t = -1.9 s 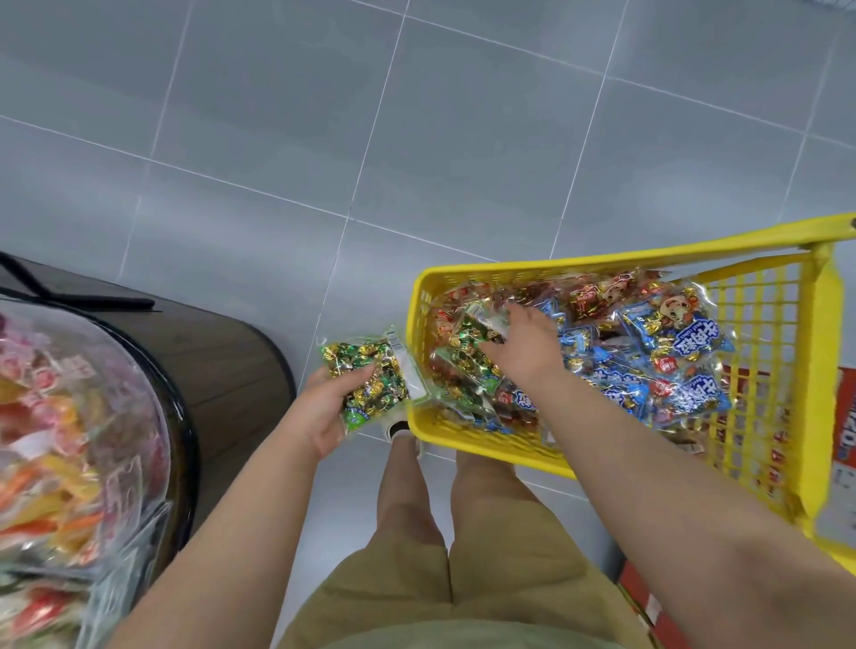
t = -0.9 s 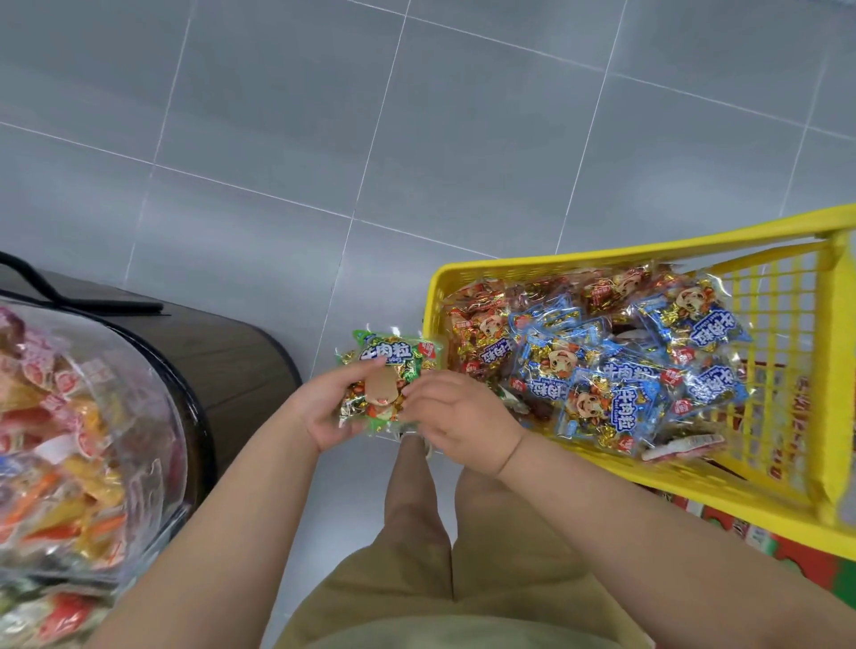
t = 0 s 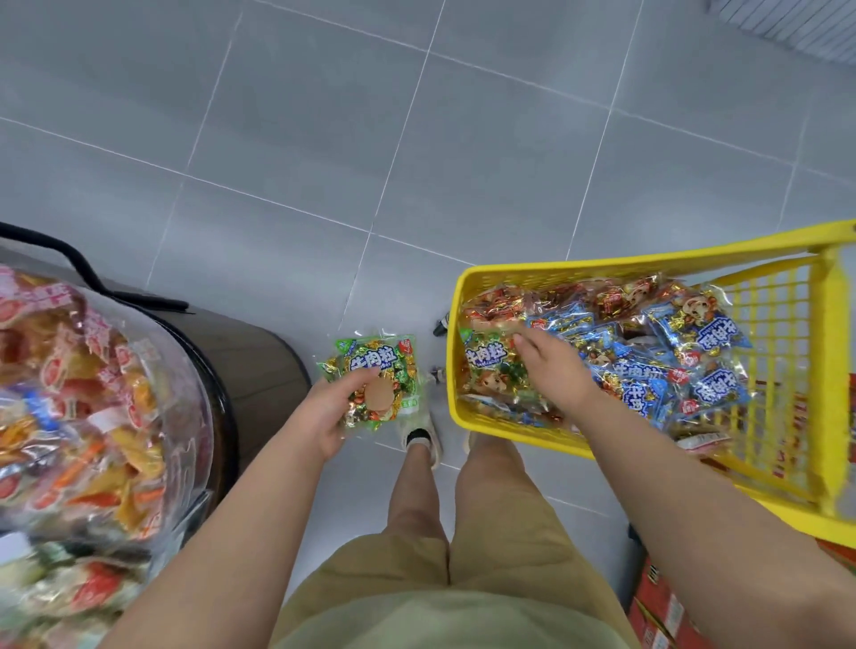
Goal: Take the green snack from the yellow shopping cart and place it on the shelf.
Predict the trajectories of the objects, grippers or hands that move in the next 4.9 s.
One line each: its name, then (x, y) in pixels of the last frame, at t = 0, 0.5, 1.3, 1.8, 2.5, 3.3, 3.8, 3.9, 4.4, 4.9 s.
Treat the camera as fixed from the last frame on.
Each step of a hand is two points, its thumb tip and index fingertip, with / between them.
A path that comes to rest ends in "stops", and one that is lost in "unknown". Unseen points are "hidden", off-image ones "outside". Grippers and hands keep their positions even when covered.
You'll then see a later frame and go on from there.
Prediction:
green snack packet: (373, 379) (254, 490) outside outside hidden hidden hidden outside outside outside
green snack packet: (492, 364) (402, 384) outside outside outside outside outside outside outside outside
left hand: (382, 370)/(375, 371) (277, 450)/(272, 433) outside outside outside outside unknown
right hand: (514, 335)/(503, 326) (423, 359)/(403, 366) outside outside outside outside outside outside outside outside

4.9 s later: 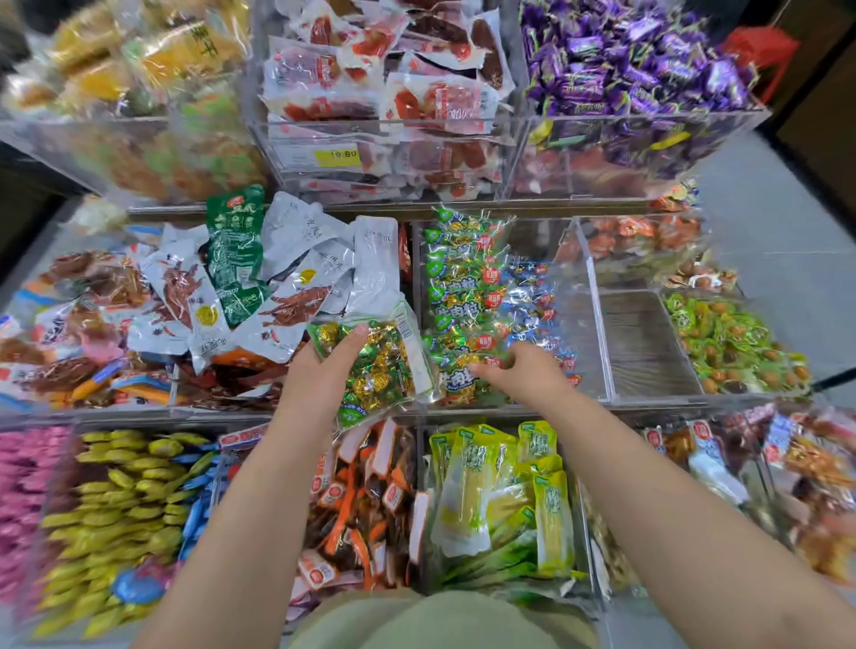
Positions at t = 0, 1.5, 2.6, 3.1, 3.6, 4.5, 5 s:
green snack packet: (376, 361) (554, 276) (460, 320) (490, 322) (470, 315) (475, 311) (467, 311)
green snack packet: (467, 371) (487, 378) stops
left hand: (364, 320)/(345, 325) (497, 387)/(468, 299) (494, 389)/(464, 333) (497, 392)/(487, 288) (485, 392)/(442, 293) (488, 388)/(461, 341) (487, 384)/(468, 342)
right hand: (466, 365)/(505, 368) (551, 285)/(574, 280) (490, 324)/(476, 322) (512, 317)/(505, 321) (481, 312)/(491, 297) (505, 299)/(524, 307) (496, 305)/(506, 306)

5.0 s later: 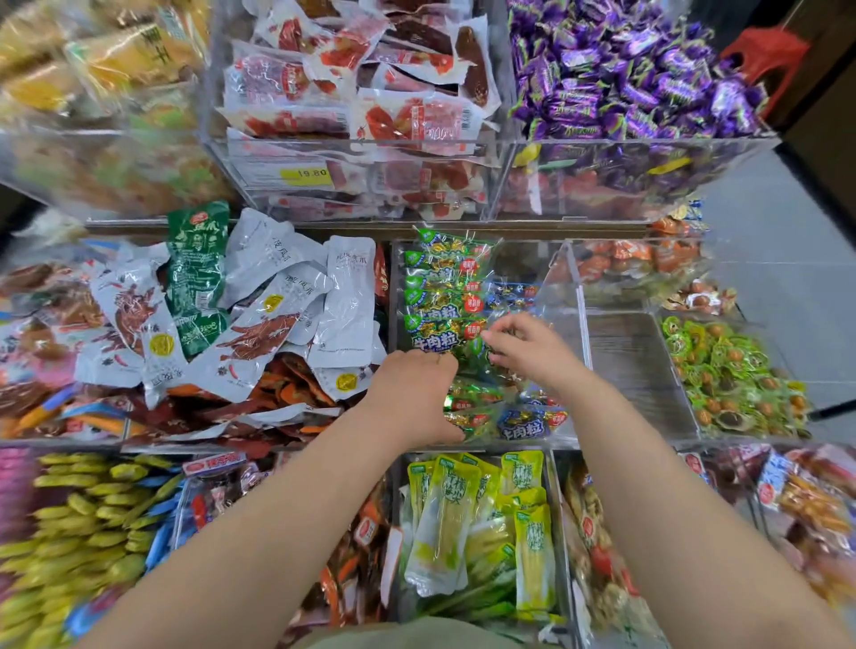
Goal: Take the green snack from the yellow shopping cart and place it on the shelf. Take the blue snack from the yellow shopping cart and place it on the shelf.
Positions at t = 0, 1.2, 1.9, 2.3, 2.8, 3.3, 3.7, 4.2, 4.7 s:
left hand: (463, 425)/(445, 378) (480, 427)/(466, 315) (452, 425)/(457, 320) (453, 431)/(464, 323) (465, 428)/(463, 312) (466, 429)/(467, 309) (507, 414)/(492, 312) outside outside
right hand: (477, 337)/(488, 338) (455, 370)/(454, 350) (500, 411)/(475, 394) (502, 378)/(488, 357) (470, 260)/(475, 265) (473, 255)/(470, 267) (542, 329)/(521, 336) outside outside

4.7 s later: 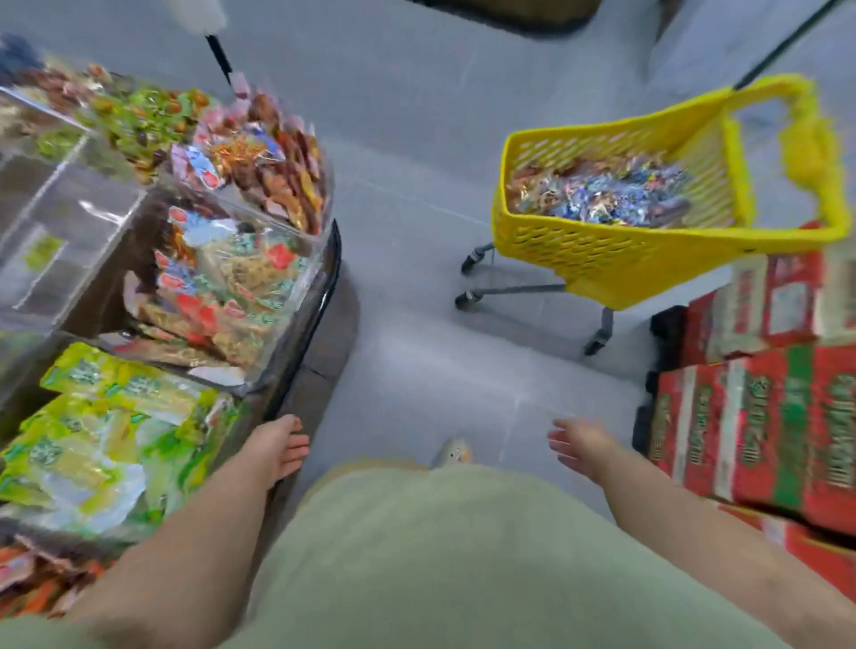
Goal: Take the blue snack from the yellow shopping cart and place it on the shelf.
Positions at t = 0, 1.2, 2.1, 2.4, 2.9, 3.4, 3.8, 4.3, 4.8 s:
blue snack packet: hidden (558, 172) (542, 188) (545, 154) (534, 173) (537, 170) (550, 158) hidden hidden
blue snack packet: hidden (619, 181) (619, 181) (619, 181) (619, 181) (619, 181) (628, 100) (564, 145) (556, 147)
left hand: (301, 423)/(307, 430) (461, 179)/(458, 189) (502, 185)/(491, 199) (525, 126)/(523, 141) (542, 165)/(536, 170) (540, 160)/(540, 158) (553, 140)/(547, 149) (557, 145)/(543, 147) (556, 150)/(545, 153)
right hand: (554, 424)/(550, 431) (600, 190)/(595, 190) (547, 179)/(549, 182) (554, 152)/(558, 163) (604, 206)/(619, 189) (620, 184)/(628, 191) (642, 106)/(641, 109) (600, 198)/(589, 197) (612, 141)/(606, 156)

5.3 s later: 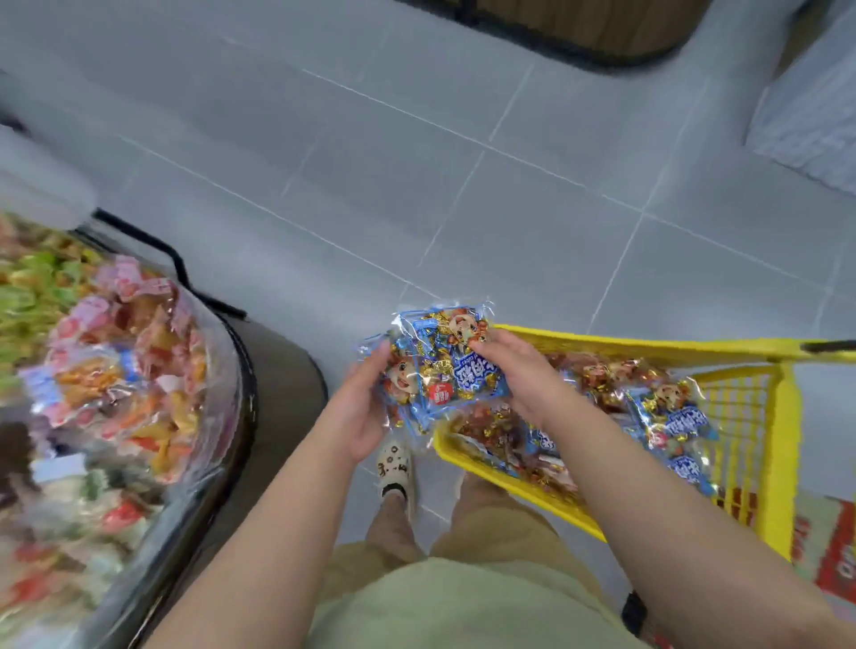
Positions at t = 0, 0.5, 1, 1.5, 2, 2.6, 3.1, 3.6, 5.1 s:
blue snack packet: (397, 375) (30, 617) outside outside outside outside outside outside outside
blue snack packet: (452, 357) (127, 488) outside outside outside outside outside outside outside
left hand: (391, 349)/(419, 353) outside/(27, 581) outside outside outside outside outside outside outside
right hand: (462, 345)/(458, 336) (72, 552)/(76, 517) outside outside outside outside outside outside outside

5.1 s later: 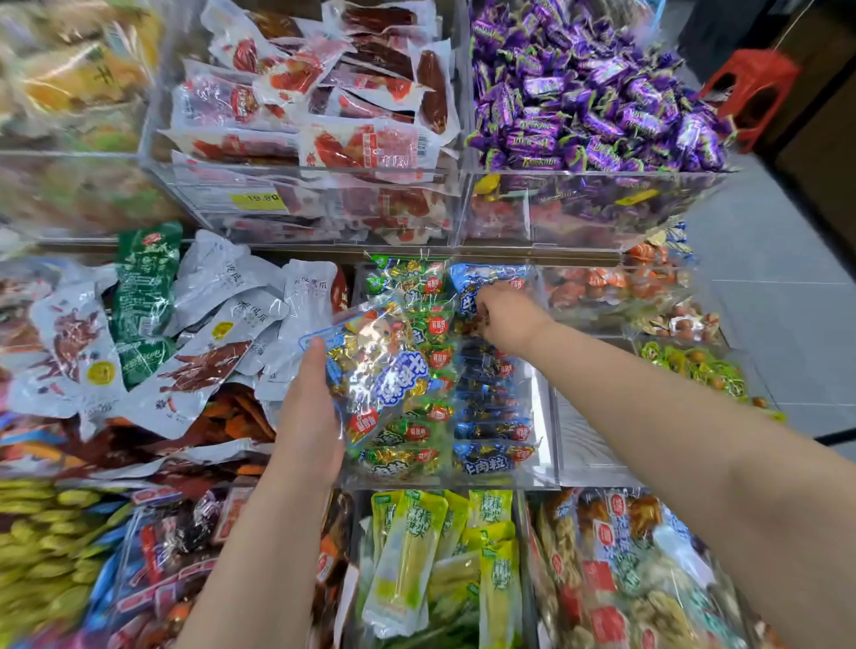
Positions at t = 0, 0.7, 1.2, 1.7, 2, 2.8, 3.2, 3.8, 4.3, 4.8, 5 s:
blue snack packet: (380, 367) (511, 302) (491, 304) (486, 303) (486, 303) (486, 303) (486, 303) (486, 303) hidden hidden hidden
left hand: (324, 340)/(360, 341) (465, 384)/(420, 327) (474, 453)/(431, 334) (483, 396)/(437, 309) (480, 396)/(433, 311) (474, 397)/(431, 314) (471, 380)/(444, 324) outside outside outside outside
right hand: (492, 323)/(484, 315) (509, 314)/(529, 304) (505, 333)/(493, 319) (482, 359)/(453, 296) (486, 331)/(483, 275) (490, 333)/(463, 273) (488, 362)/(478, 320) outside outside outside outside

